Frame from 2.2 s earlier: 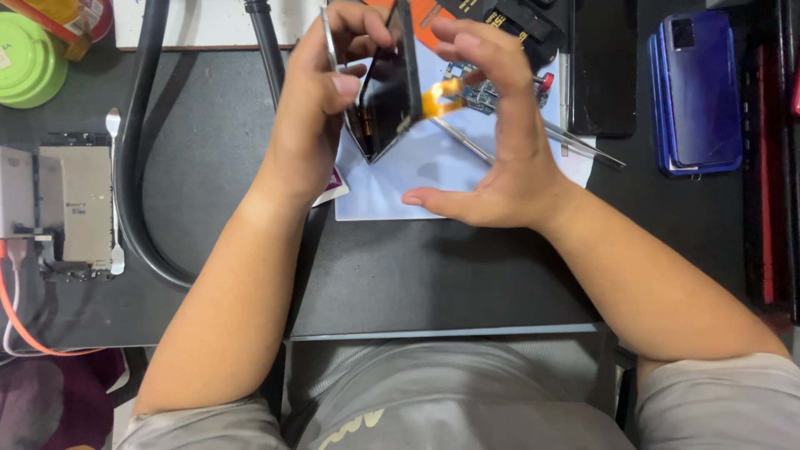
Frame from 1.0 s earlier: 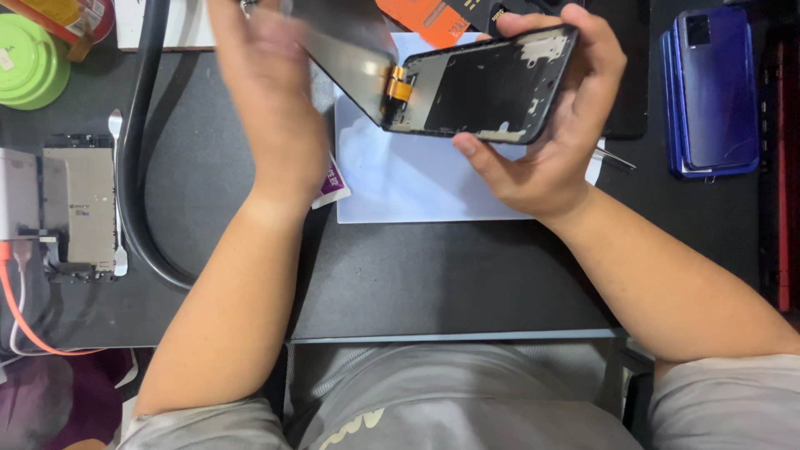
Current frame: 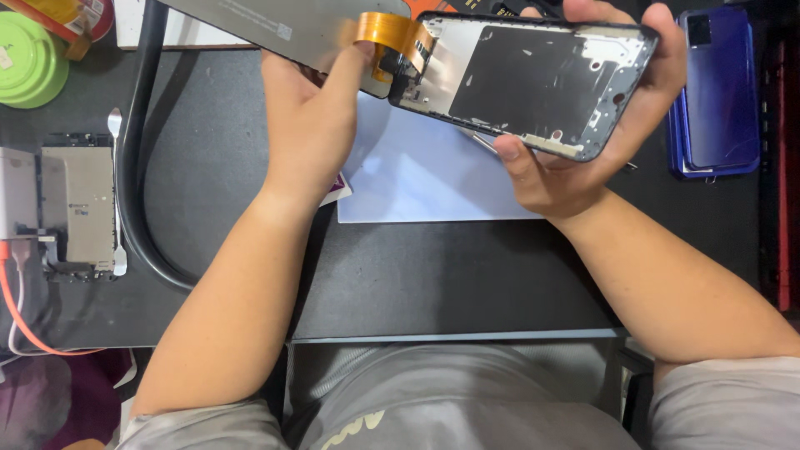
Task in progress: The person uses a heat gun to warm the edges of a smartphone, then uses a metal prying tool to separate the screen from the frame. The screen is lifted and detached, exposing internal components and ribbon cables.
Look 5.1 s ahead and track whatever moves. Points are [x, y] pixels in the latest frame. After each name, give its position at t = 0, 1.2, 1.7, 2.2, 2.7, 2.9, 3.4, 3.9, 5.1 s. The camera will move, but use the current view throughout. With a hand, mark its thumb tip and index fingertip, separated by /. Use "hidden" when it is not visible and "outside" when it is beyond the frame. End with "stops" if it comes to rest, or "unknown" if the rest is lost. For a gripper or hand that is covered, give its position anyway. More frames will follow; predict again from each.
black phone frame: [522, 82] [574, 111] [556, 116] [546, 122] [544, 132] [541, 133] [533, 135] [586, 85] [511, 81]
phone screen with orange ribbon cable: [300, 30] [170, 32] [332, 55] [341, 63] [348, 72] [350, 73] [354, 79] [350, 68] [384, 85]
left hand: [355, 44]/[340, 20] outside [325, 26]/[368, 8] [334, 23]/[399, 28] [339, 23]/[410, 31] [339, 24]/[411, 30] [343, 30]/[410, 20] [368, 36]/[340, 8] [398, 113]/[352, 30]
right hand: [490, 143]/[655, 31] [514, 195]/[727, 115] [513, 173]/[704, 78] [503, 188]/[706, 75] [504, 203]/[703, 80] [497, 198]/[697, 75] [495, 202]/[683, 79] [590, 138]/[694, 42] [585, 17]/[475, 23]

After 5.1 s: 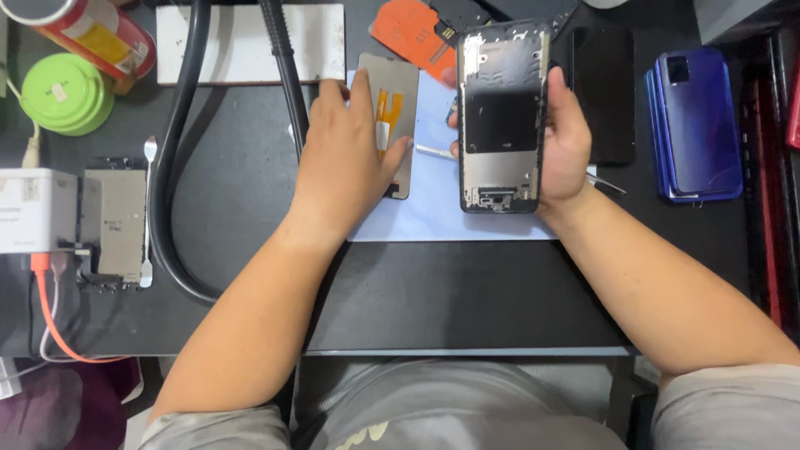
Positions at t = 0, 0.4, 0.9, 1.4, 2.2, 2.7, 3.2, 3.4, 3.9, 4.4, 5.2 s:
black phone frame: [502, 119] [487, 131] [457, 173] [444, 189] [355, 112] [377, 129] [345, 115] [346, 113] [335, 106] [359, 116] [336, 115]
phone screen with orange ribbon cable: [389, 122] [394, 126] [383, 96] stops
left hand: [401, 146]/[361, 75] [397, 142]/[369, 85] [368, 97]/[451, 64] [350, 94]/[458, 87] [247, 64]/[379, 43] [281, 73]/[409, 69] [232, 70]/[362, 49] [230, 64]/[361, 44] [221, 52]/[363, 36] [270, 44]/[395, 67] [227, 47]/[373, 45]
right hand: [565, 66]/[469, 69] [541, 77]/[456, 92] [497, 111]/[418, 137] [484, 124]/[410, 139] [443, 159]/[429, 147] [443, 153]/[448, 172] [447, 161]/[444, 172] [450, 182]/[449, 180] [422, 178]/[421, 174] [409, 206]/[411, 197] [431, 189]/[435, 185]

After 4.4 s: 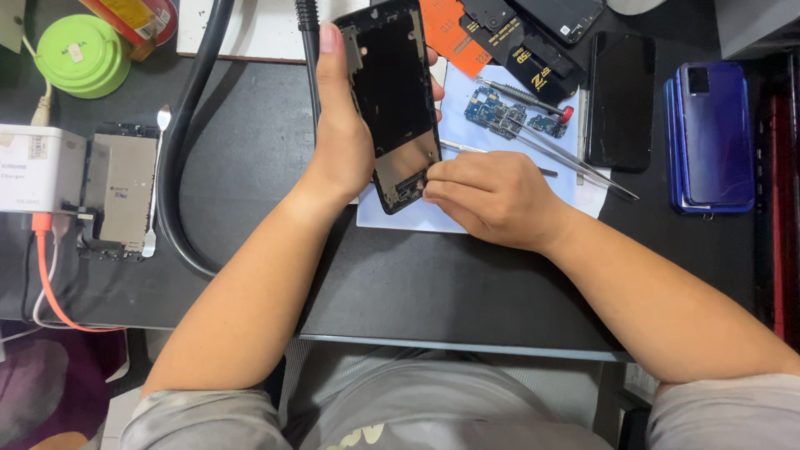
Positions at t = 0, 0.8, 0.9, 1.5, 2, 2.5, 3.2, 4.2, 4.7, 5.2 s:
black phone frame: [391, 103] [368, 100] [370, 96] [403, 160] [438, 140] [435, 177] [440, 186] [433, 181] [436, 191] [440, 193]
left hand: [315, 21]/[429, 59] [270, 20]/[412, 34] [258, 26]/[410, 38] [372, 278]/[400, 87] [416, 60]/[490, 105] [437, 107]/[490, 146] [446, 119]/[486, 165] [445, 119]/[479, 167] [448, 121]/[489, 168] [448, 117]/[495, 168]
right hand: [428, 199]/[432, 190] [452, 183]/[457, 179] [465, 179]/[465, 176] [464, 141]/[450, 130] [520, 94]/[509, 93] [497, 107]/[502, 91] [490, 110]/[500, 106] [484, 114]/[494, 109] [493, 112]/[504, 114] [513, 109]/[509, 119]

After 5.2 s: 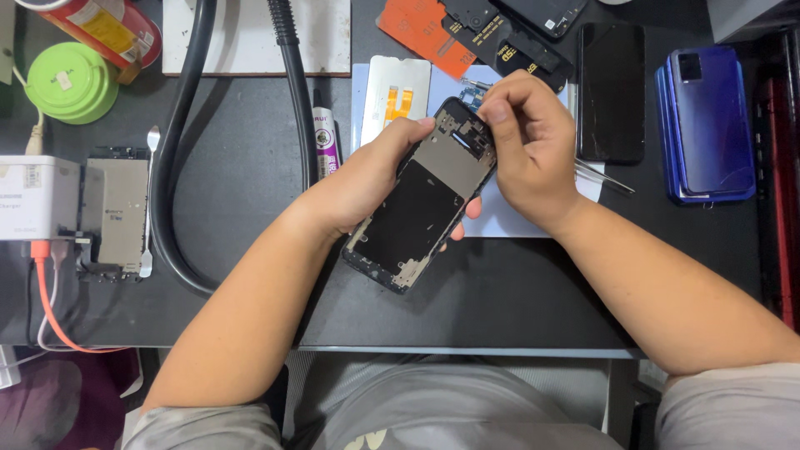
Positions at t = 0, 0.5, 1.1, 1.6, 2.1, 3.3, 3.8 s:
left hand: [425, 119]/[478, 167] [426, 119]/[479, 170] [414, 115]/[481, 157] [427, 124]/[470, 172] [430, 129]/[463, 178] [438, 138]/[473, 188] [439, 139]/[474, 188]
right hand: [492, 106]/[490, 115] [527, 101]/[514, 134] [524, 100]/[507, 118] [470, 112]/[477, 116] [466, 114]/[477, 123] stops

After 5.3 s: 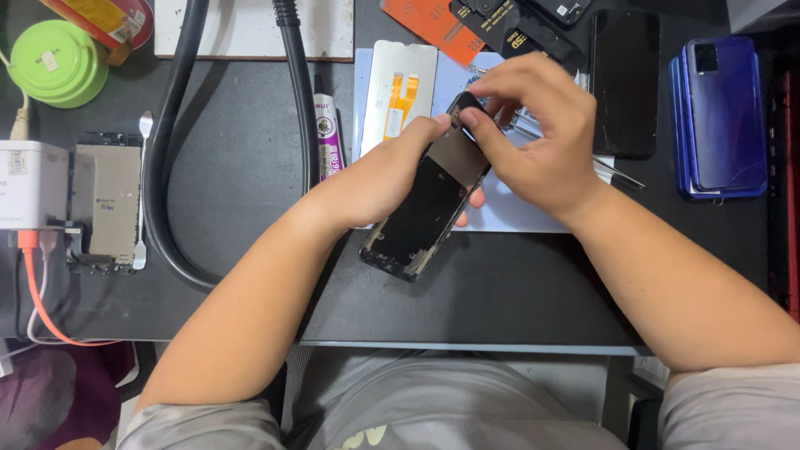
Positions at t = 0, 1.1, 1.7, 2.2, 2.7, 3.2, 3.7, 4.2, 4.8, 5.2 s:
black phone frame: [426, 188] [434, 191] [423, 198] [452, 144] [439, 119] [383, 180] [394, 202] [357, 186] [399, 201] [396, 198]
metal tweezers: [616, 174] [616, 174] [616, 174] [616, 174] [616, 174] [616, 174] [616, 174] [560, 141] [577, 153] [541, 233]
left hand: [438, 117]/[478, 166] [435, 113]/[491, 164] [441, 125]/[478, 181] [440, 152]/[452, 87] [483, 196]/[464, 65] [426, 225]/[409, 144] [434, 243]/[392, 147] [417, 217]/[348, 135] [442, 235]/[394, 158] [436, 237]/[391, 159]
right hand: [474, 113]/[486, 102] [528, 89]/[524, 97] [476, 111]/[465, 105] [527, 67]/[505, 76] [520, 94]/[486, 88] [501, 218]/[509, 204] [505, 188]/[516, 173] [553, 164]/[560, 146] [547, 166]/[551, 142] [509, 210]/[500, 187]

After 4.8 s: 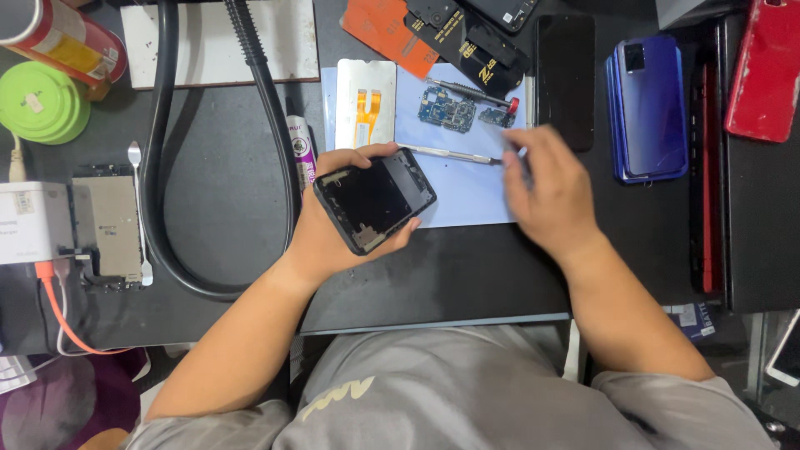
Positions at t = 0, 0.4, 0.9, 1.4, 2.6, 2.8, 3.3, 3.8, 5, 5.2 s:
black phone frame: [374, 200] [370, 198] [366, 209] [364, 206] [369, 202] [375, 194] [370, 189] [377, 188] [389, 192] [389, 193]
metal tweezers: [521, 153] [492, 223] [525, 153] [466, 139] [472, 122] stops
silver prying knife: [455, 155] [455, 155] [455, 155] [455, 155] [527, 154] [465, 151] [430, 156] [427, 154] [486, 141] [499, 142]
left hand: [414, 226]/[365, 163] [409, 228]/[363, 164] [402, 239]/[360, 175] [404, 234]/[353, 170] [409, 229]/[354, 171] [414, 217]/[359, 163] [413, 211]/[355, 161] [423, 205]/[367, 153] [427, 218]/[378, 162] [427, 219]/[377, 163]
right hand: [505, 157]/[507, 136] [473, 198]/[465, 179] [520, 149]/[533, 112] [485, 154]/[483, 142] [521, 145]/[511, 111] [469, 164]/[448, 134] [450, 173]/[437, 157] [449, 179]/[432, 158] [470, 142]/[473, 135] [482, 134]/[475, 133]

